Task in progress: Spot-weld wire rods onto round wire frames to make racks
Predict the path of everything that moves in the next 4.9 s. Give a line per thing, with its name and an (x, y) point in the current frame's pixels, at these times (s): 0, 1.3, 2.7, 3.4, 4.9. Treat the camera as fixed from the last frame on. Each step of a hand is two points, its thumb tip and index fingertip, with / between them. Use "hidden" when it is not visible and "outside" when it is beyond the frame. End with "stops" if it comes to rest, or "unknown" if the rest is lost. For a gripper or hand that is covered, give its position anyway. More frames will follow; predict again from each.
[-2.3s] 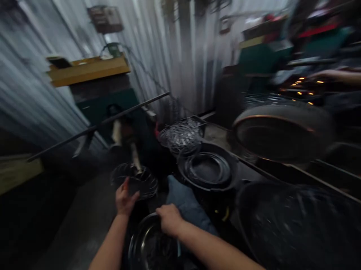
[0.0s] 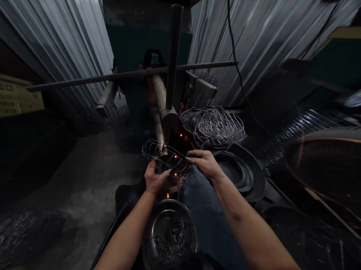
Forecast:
left hand: (169, 169)/(159, 158) (170, 166)/(162, 161) (167, 163)/(163, 165) (163, 160)/(162, 163) unknown
right hand: (186, 159)/(185, 157) (184, 151)/(183, 150) (187, 152)/(186, 149) (180, 151)/(180, 148) (167, 159)/(164, 157)

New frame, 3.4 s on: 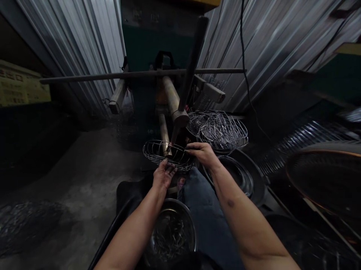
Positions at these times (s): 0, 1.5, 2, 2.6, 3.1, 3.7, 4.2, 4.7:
right hand: (185, 152)/(184, 149) (172, 159)/(169, 157) (171, 156)/(168, 155) (175, 155)/(174, 151) (187, 154)/(187, 152) (195, 161)/(193, 158) (191, 158)/(190, 155) (186, 156)/(186, 154)

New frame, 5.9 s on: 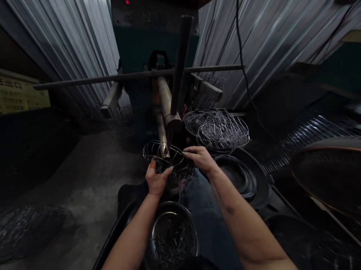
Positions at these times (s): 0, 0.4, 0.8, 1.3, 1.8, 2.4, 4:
left hand: (171, 166)/(159, 157) (170, 166)/(162, 160) (170, 166)/(161, 161) (168, 162)/(160, 160) (164, 162)/(158, 163) (159, 163)/(160, 165) (159, 166)/(159, 167)
right hand: (182, 154)/(181, 155) (181, 152)/(181, 154) (187, 159)/(185, 158) (181, 151)/(180, 152) (179, 150)/(180, 150) (176, 148)/(176, 150) (170, 168)/(169, 164)

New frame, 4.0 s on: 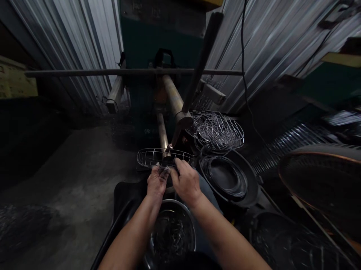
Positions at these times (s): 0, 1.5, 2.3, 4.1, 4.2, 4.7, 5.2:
round wire rack: (166, 158) (163, 166) (167, 169) (168, 158) stops
yellow and black handled pliers: hidden (242, 230) (199, 199) (184, 184) (203, 197) hidden hidden
left hand: (160, 165)/(160, 166) (157, 172)/(159, 174) (162, 175)/(159, 174) (159, 163)/(164, 167) (160, 166)/(163, 171) (174, 175)/(168, 162) (173, 172)/(168, 157)
right hand: (174, 167)/(172, 163) (240, 222)/(242, 223) (199, 215)/(202, 213) (183, 204)/(186, 199) (202, 215)/(202, 211) (226, 214)/(227, 217) (209, 171)/(204, 167)

